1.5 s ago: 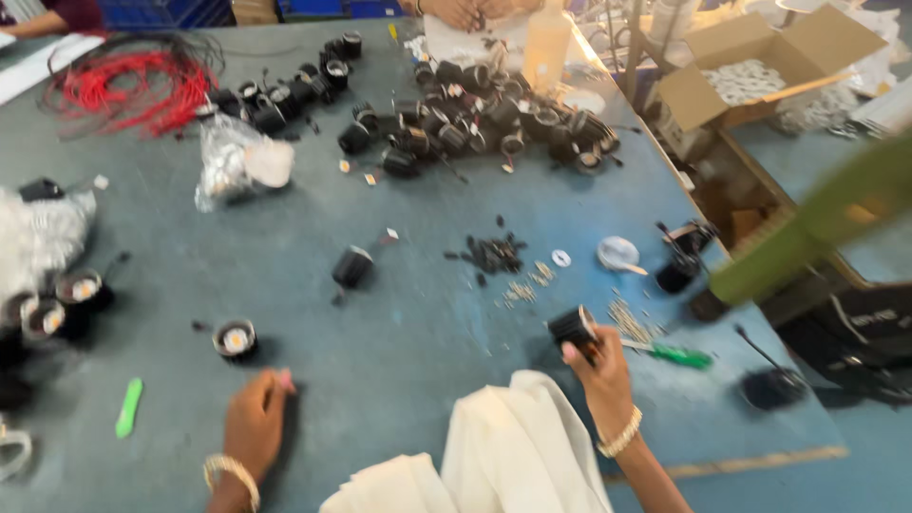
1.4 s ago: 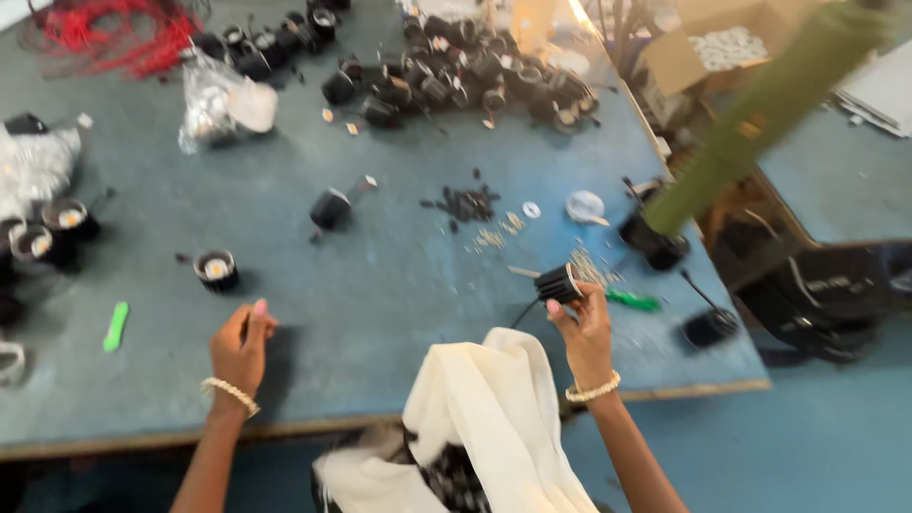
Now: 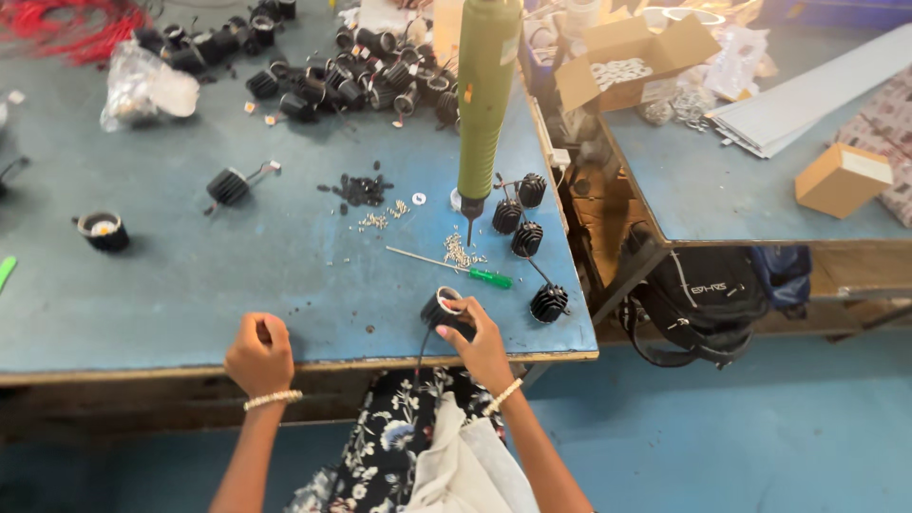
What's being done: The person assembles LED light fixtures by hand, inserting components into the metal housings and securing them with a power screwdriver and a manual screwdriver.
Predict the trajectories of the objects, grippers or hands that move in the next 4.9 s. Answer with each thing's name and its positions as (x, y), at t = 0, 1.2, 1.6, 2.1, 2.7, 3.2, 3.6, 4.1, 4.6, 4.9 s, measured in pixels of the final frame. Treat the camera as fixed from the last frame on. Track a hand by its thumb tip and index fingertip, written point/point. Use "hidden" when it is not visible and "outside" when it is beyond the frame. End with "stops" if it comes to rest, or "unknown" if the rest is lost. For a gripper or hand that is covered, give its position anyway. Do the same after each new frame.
black finned LED housing with cable: (442, 308) (413, 308) (404, 321) (408, 324) (408, 321) (408, 326) (399, 335) (396, 346) (383, 340) (389, 380)
left hand: (270, 313)/(274, 322) (321, 330)/(320, 334) (359, 326)/(358, 320) (362, 328)/(358, 329) (366, 329)/(363, 328) (373, 343)/(369, 321) (387, 355)/(389, 318) (380, 366)/(389, 338) (383, 366)/(382, 340) (368, 376)/(367, 350)
right hand: (437, 328)/(447, 307) (406, 330)/(416, 307) (399, 341)/(408, 317) (404, 344)/(412, 320) (404, 341)/(412, 318) (410, 349)/(411, 325) (405, 361)/(411, 320) (404, 371)/(406, 327) (408, 391)/(413, 380) (413, 412)/(413, 405)

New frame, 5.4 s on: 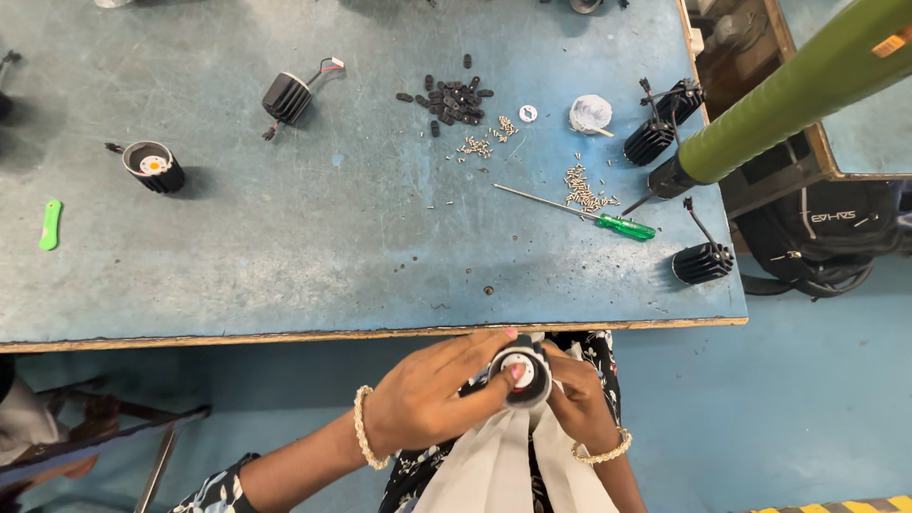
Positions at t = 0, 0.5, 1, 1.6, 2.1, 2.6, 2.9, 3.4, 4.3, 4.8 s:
black finned LED housing with cable: (520, 375) (509, 309) stops
left hand: (503, 389)/(509, 369) (508, 334)/(507, 308) (481, 333)/(497, 303) (482, 331)/(498, 309) (486, 330)/(497, 303) (486, 329)/(493, 305) (492, 329)/(497, 302) (489, 328)/(493, 300) (490, 322)/(496, 295) (487, 321)/(491, 295)
right hand: (536, 380)/(524, 362) (506, 343)/(512, 285) (508, 335)/(512, 290) (510, 333)/(515, 288) (507, 337)/(513, 289) (508, 337)/(512, 288) (509, 334)/(507, 301) (515, 330)/(509, 311) stops

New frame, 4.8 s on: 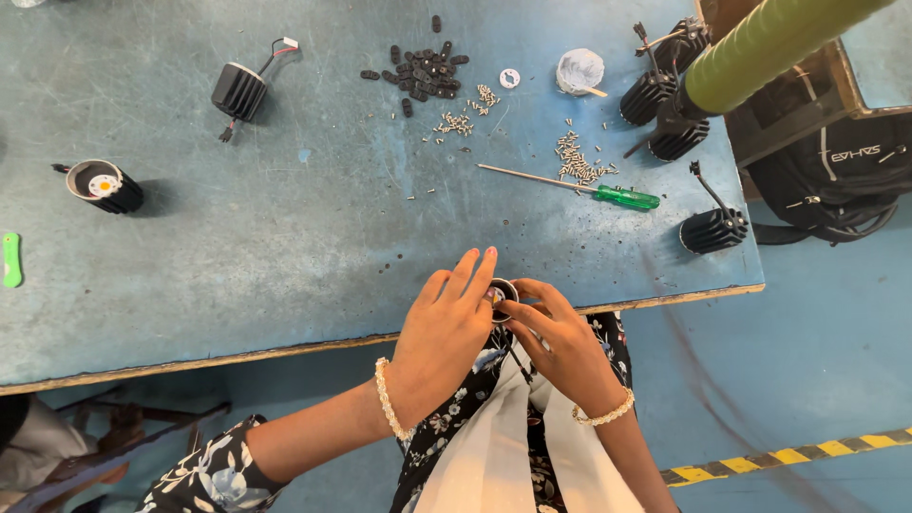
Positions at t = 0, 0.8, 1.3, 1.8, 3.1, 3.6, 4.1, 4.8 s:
left hand: (478, 317)/(480, 290) (485, 325)/(490, 291) (485, 329)/(492, 297) (482, 328)/(485, 302) (476, 330)/(489, 301) (481, 333)/(492, 301) (486, 330)/(488, 312) (483, 330)/(487, 303)
right hand: (508, 328)/(500, 304) (506, 326)/(498, 300) (509, 329)/(517, 283) (534, 311)/(548, 264) (498, 335)/(506, 285) stops

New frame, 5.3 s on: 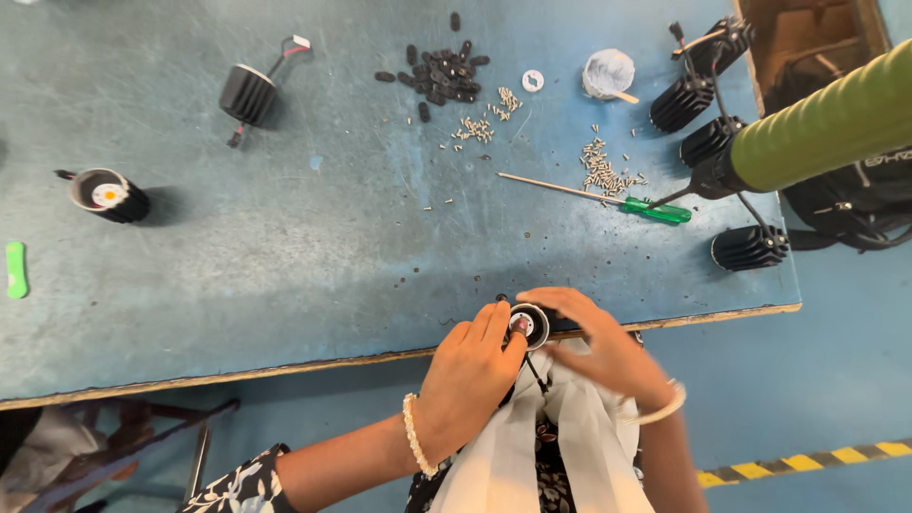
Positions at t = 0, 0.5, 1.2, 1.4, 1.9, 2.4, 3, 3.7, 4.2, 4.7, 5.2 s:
black finned LED housing with cable: (527, 326) (531, 338) (527, 339) (527, 337) (529, 338) (530, 336) (533, 333) (531, 327) (533, 324) (533, 326) (528, 307)
green power screwdriver: (822, 121) (822, 121) (822, 121) (822, 121) (822, 121) (822, 121) outside (819, 305) (784, 299) (729, 277) (909, 299)
left hand: (499, 356)/(509, 332) (501, 363)/(515, 345) (501, 359)/(517, 337) (502, 359)/(519, 337) (504, 357)/(516, 345) (505, 356)/(518, 341) (505, 354)/(519, 341) (508, 352)/(521, 334) (508, 350)/(524, 328) (524, 351)/(522, 335) (532, 331)/(526, 304)
right hand: (538, 346)/(530, 292) (469, 160)/(465, 148) (539, 204)/(533, 191) (613, 195)/(609, 185) (658, 187)/(666, 180) (693, 210)/(712, 210) outside/(903, 34) (876, 446)/(722, 276) (802, 409)/(690, 277) (740, 375)/(646, 269) outside/(829, 266)

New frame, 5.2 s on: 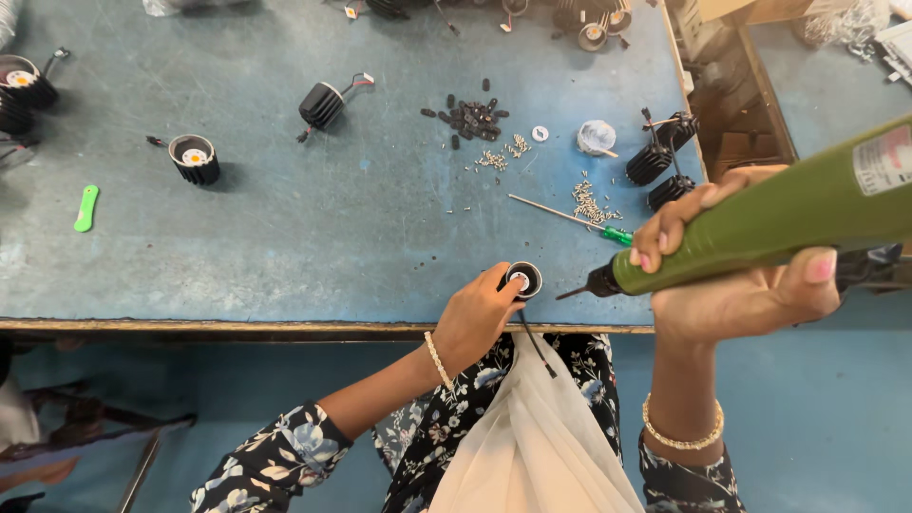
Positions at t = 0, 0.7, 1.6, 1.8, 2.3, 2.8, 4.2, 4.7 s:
green power screwdriver: (770, 221) outside outside outside outside outside outside outside
left hand: (520, 307)/(518, 283) (471, 190)/(458, 177) (517, 276)/(510, 260) (536, 303)/(537, 275) (532, 310)/(525, 266) (532, 312)/(525, 263) (543, 318)/(526, 274) (493, 197)/(488, 162)
right hand: (840, 262)/(730, 205) (901, 272)/(768, 225) outside/(778, 204) outside/(768, 195) (882, 268)/(726, 212) (872, 271)/(712, 215) (842, 267)/(694, 211) (875, 293)/(726, 229)

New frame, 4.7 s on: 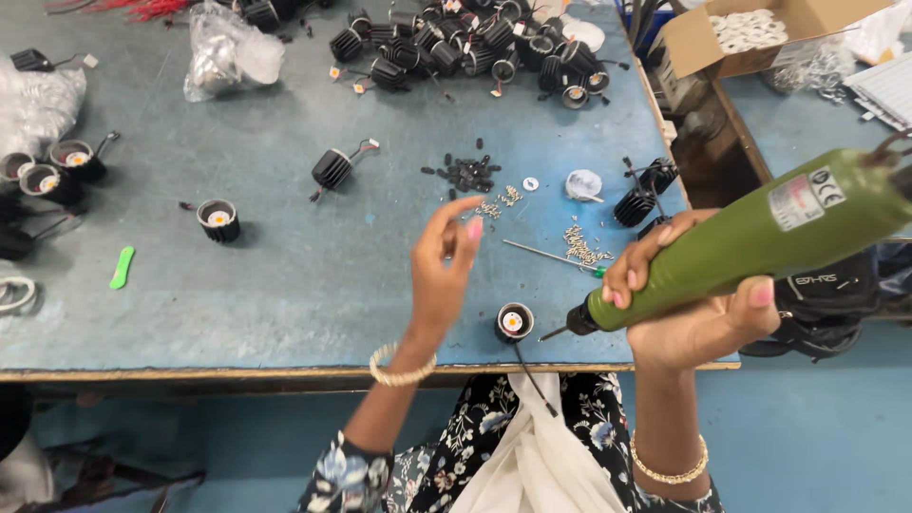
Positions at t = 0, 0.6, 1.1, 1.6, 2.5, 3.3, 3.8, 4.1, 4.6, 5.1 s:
green power screwdriver: (741, 242) (759, 230) (752, 229) (711, 223) (649, 226) (610, 216) (597, 211) (596, 213) (622, 213) (635, 220)
left hand: (480, 232)/(476, 203) (533, 335)/(510, 269) (516, 342)/(514, 290) (508, 338)/(511, 312) (518, 338)/(510, 313) (517, 338)/(511, 316) (516, 339)/(511, 315) (515, 340)/(510, 317) (519, 340)/(512, 297) (523, 338)/(519, 294)
right hand: (780, 283)/(673, 243) (819, 270)/(699, 237) (818, 271)/(701, 237) (755, 266)/(656, 232) (666, 256)/(606, 229) (622, 246)/(578, 214) (610, 235)/(563, 210) (613, 233)/(562, 211) (644, 236)/(585, 214) (653, 255)/(588, 224)

